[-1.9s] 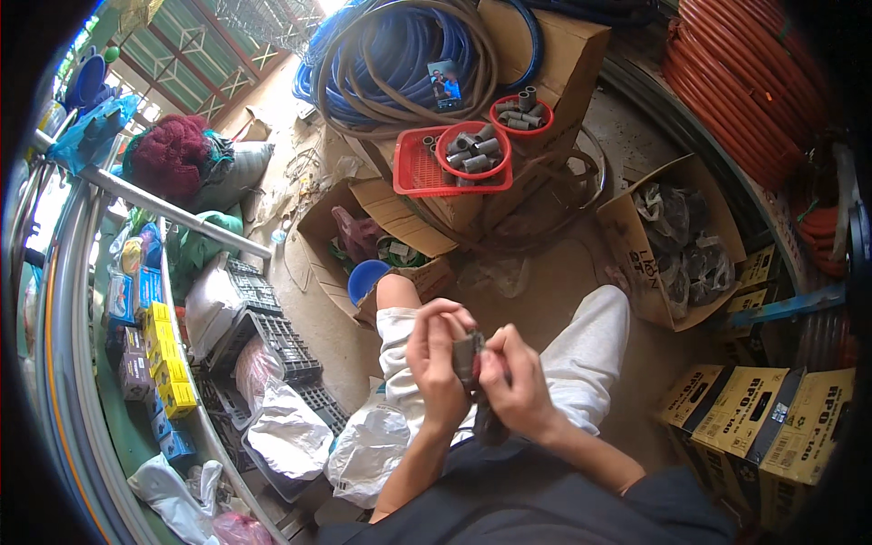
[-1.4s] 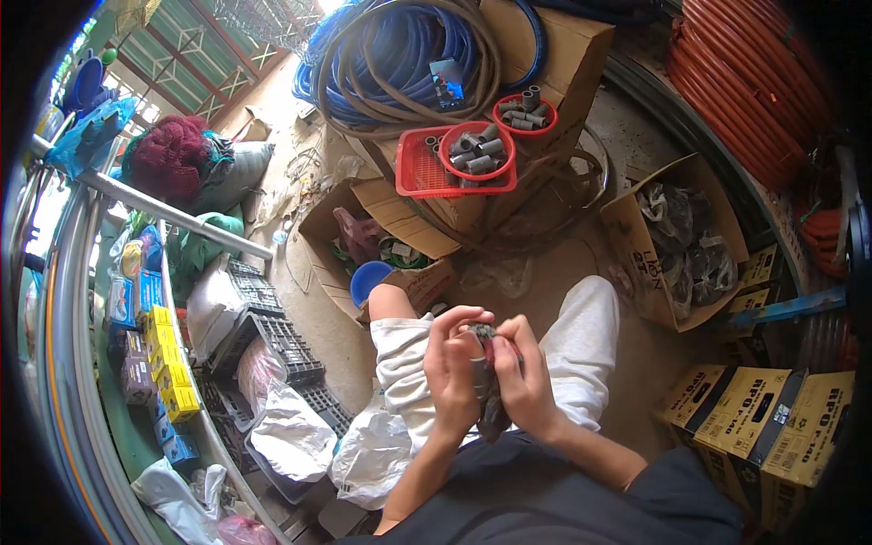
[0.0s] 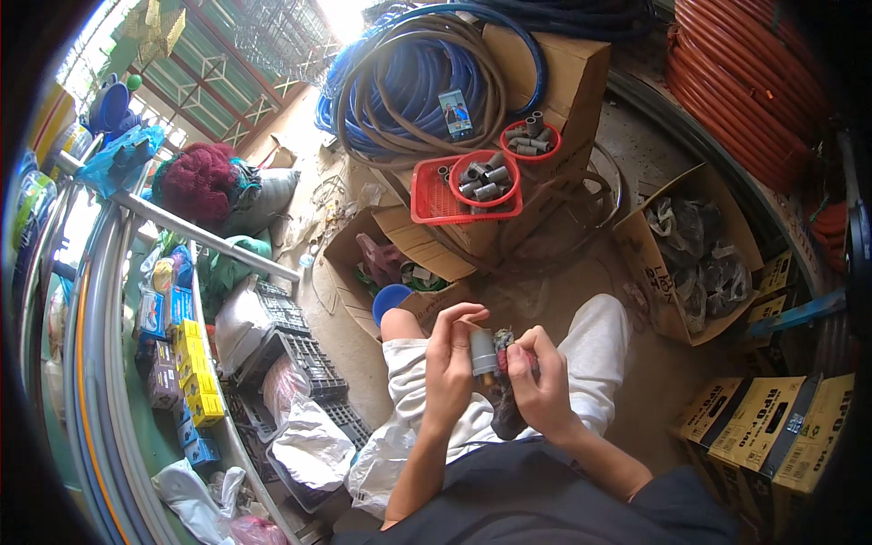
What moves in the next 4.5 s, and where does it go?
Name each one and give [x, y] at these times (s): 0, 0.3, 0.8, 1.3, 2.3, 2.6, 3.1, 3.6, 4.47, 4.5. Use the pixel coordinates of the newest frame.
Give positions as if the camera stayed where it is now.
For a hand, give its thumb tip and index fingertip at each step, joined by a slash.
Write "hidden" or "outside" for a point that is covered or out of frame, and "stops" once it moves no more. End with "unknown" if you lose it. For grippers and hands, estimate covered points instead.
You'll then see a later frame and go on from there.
dark grey and red rag: [508, 390] [489, 385] [486, 387] [511, 392] [515, 407] [516, 383] [501, 399] [510, 401] [534, 385] [533, 384]
grey pipe fitting with brass end: [482, 354] [473, 352] [461, 360] [480, 356] [488, 373] [491, 354] [487, 355] [476, 344] hidden hidden
left hand: [454, 319]/[477, 313] [462, 332]/[477, 324] [441, 325]/[464, 318] [442, 346]/[467, 336] [472, 344]/[484, 334] [477, 331]/[488, 332] [472, 341]/[499, 317] [452, 317]/[492, 330] [481, 157]/[481, 147] [481, 158]/[481, 149]
right hand: [508, 349]/[514, 359] [483, 343]/[495, 347] [483, 363]/[496, 367] [503, 353]/[512, 360] [507, 354]/[507, 369] [511, 344]/[518, 346] [504, 338]/[508, 351] [490, 345]/[493, 353] [532, 353]/[523, 363] [532, 353]/[523, 363]

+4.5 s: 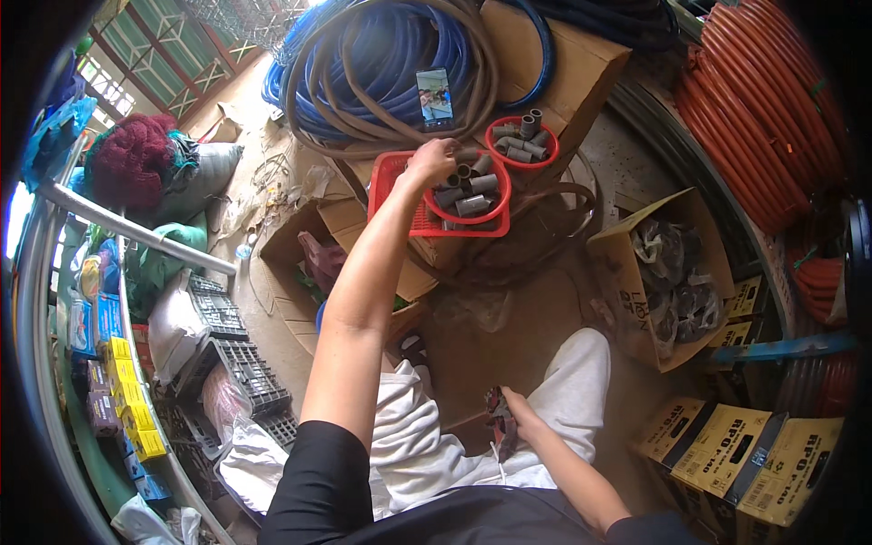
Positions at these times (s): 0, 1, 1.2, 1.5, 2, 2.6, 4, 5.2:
dark grey and red rag: [501, 421] [497, 428] [496, 423] [495, 389] [496, 441] [527, 461] [503, 487] [502, 474]
grey pipe fitting: hidden hidden [379, 189] [412, 362] [490, 436] hidden [498, 473] [485, 454]
left hand: [459, 157]/[458, 145] [398, 186]/[392, 168] [387, 193]/[376, 182] [400, 342]/[409, 337] [460, 398]/[468, 391] [496, 436]/[501, 435] [465, 432]/[475, 433] [458, 408]/[471, 404]
right hand: [500, 387]/[490, 398] [489, 395]/[482, 407] [491, 386]/[483, 399] [499, 363]/[496, 361] [491, 416]/[499, 419] [519, 450]/[527, 442] [501, 447]/[507, 442] [488, 461]/[506, 456]

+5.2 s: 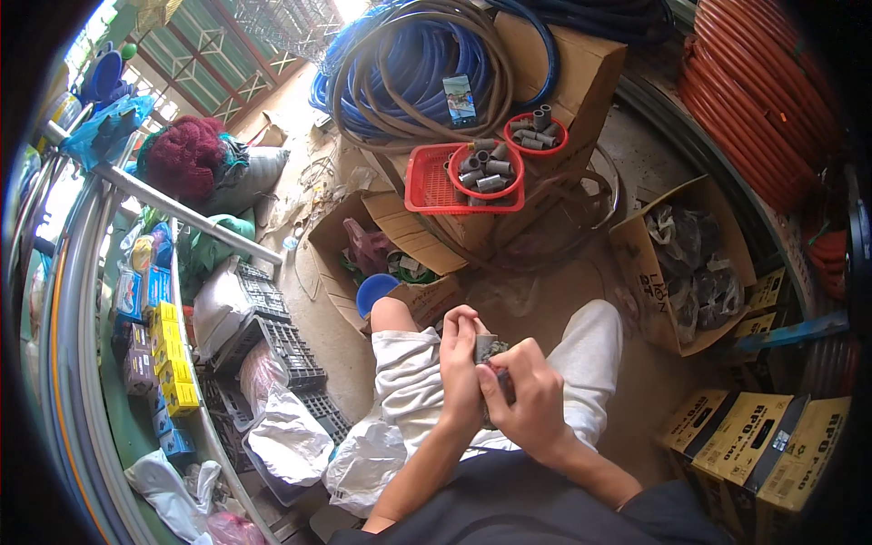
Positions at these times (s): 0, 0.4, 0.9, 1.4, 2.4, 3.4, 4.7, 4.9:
dark grey and red rag: [497, 375] [486, 373] [473, 378] [491, 382] [505, 390] [493, 403] [498, 402] [490, 404]
grey pipe fitting: [482, 350] [474, 362] hidden hidden hidden hidden [481, 373] [477, 381]
left hand: [466, 321]/[477, 320] [459, 324]/[470, 323] [456, 326]/[467, 328] [443, 331]/[457, 331] [467, 348]/[471, 321] [462, 342]/[476, 329] [468, 338]/[484, 333] [461, 342]/[480, 336]
right hand: [485, 359]/[501, 358] [472, 376]/[489, 370] [465, 393]/[481, 377] [477, 378]/[492, 364] [489, 359]/[503, 352] [481, 356]/[486, 356] [500, 346]/[502, 351] [496, 354]/[505, 355]

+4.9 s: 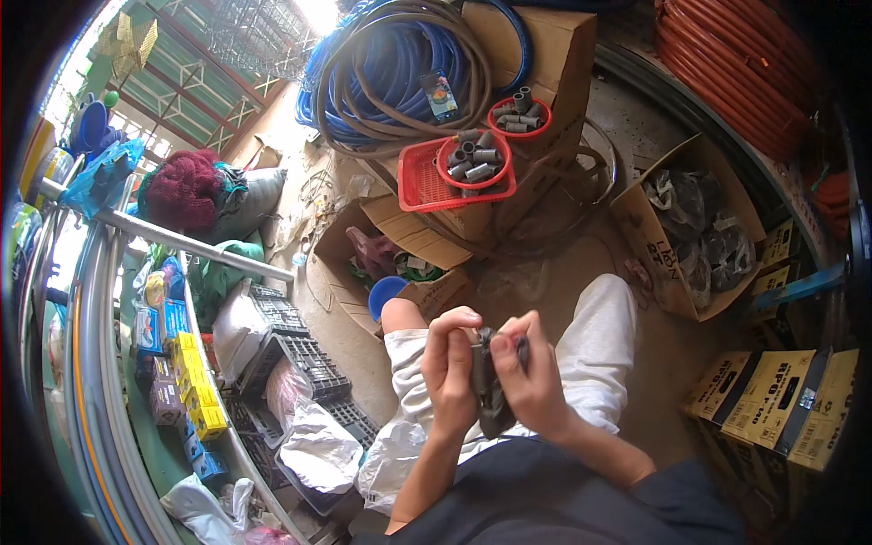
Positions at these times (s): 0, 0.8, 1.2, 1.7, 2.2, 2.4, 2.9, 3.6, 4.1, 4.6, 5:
dark grey and red rag: [495, 390] [509, 379] [506, 376] [500, 387] [505, 373] [497, 384] [517, 372] [501, 386] [504, 381] [516, 374] [513, 385]
grey pipe fitting: [478, 368] [493, 363] [493, 361] [480, 354] [476, 348] [475, 345] [502, 354] [483, 367] [488, 360] [495, 358] [489, 371]
left hand: [458, 331]/[477, 323] [468, 329]/[490, 324] [464, 323]/[486, 321] [451, 321]/[474, 320] [478, 324]/[484, 315] [457, 318]/[473, 310] [487, 325]/[504, 319] [459, 336]/[468, 320] [466, 321]/[480, 295] [472, 320]/[488, 310] [466, 326]/[481, 310]
right hand: [494, 339]/[505, 340] [502, 321]/[512, 328] [502, 326]/[512, 331] [493, 327]/[502, 329] [497, 315]/[501, 321] [495, 330]/[498, 334] [514, 314]/[518, 319] [496, 344]/[508, 342] [499, 326]/[506, 329] [505, 323]/[506, 333] [504, 329]/[502, 340]

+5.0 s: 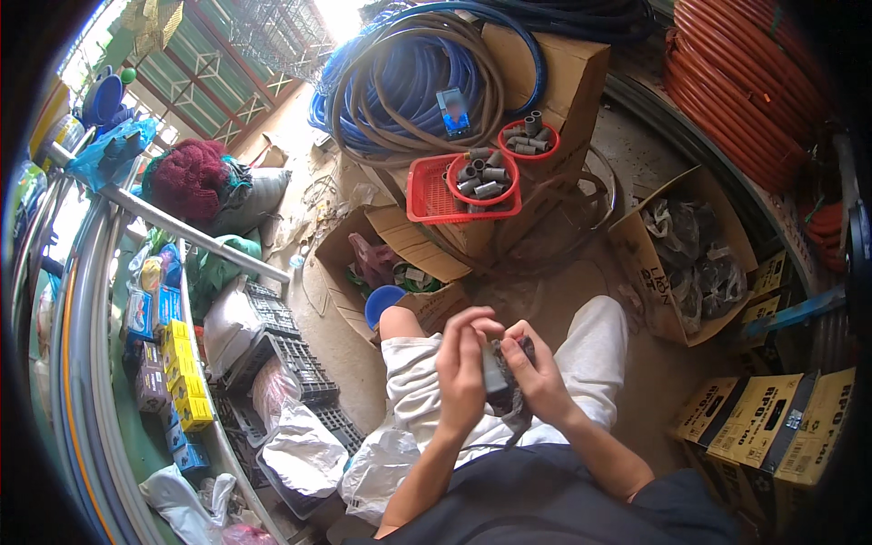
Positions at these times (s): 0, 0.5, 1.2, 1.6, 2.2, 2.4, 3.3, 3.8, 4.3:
dark grey and red rag: [515, 390] [515, 396] [515, 395] [516, 395] [524, 390] [509, 392] [499, 411] [502, 393] [497, 421]
grey pipe fitting: [493, 375] [493, 374] [504, 382] [495, 365] [493, 364] [492, 364] [467, 366] [489, 381] [464, 377]
left hand: [474, 330]/[489, 317] [468, 328]/[482, 314] [490, 351]/[506, 338] [479, 328]/[488, 313] [493, 346]/[505, 333] [472, 332]/[488, 320] [437, 324]/[451, 306] [476, 337]/[492, 332] [432, 323]/[460, 319]
right hand: [509, 335]/[507, 346] [504, 341]/[505, 346] [513, 340]/[507, 354] [513, 350]/[514, 358] [504, 330]/[499, 343] [507, 333]/[502, 350] [483, 355]/[481, 367] [490, 341]/[491, 348] [481, 367]/[482, 373]

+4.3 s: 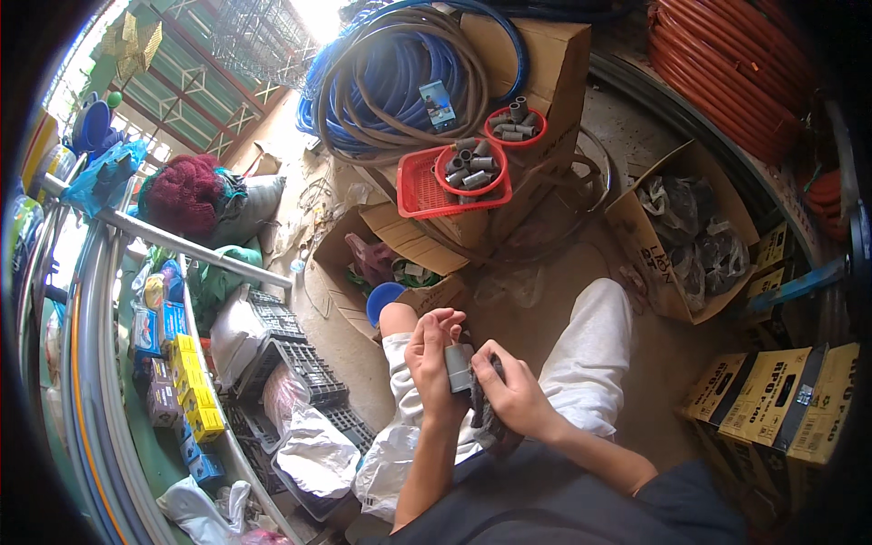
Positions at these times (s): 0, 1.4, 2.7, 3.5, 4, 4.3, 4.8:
dark grey and red rag: [495, 411] [507, 400] [494, 115] [459, 159] [463, 164] [454, 161] [459, 315]
grey pipe fitting: [459, 369] [476, 364] [446, 148] hidden hidden hidden [465, 143]
left hand: [423, 317]/[452, 311] [444, 318]/[473, 315] [478, 323]/[481, 318] [480, 322]/[483, 318] [477, 319]/[481, 316] [475, 316]/[479, 312] [434, 324]/[453, 318]
right hand: [475, 358]/[477, 364] [487, 343]/[485, 351] [459, 140]/[458, 137] [433, 178]/[433, 173] [430, 181]/[433, 178] [418, 171]/[416, 163] [452, 323]/[449, 308]

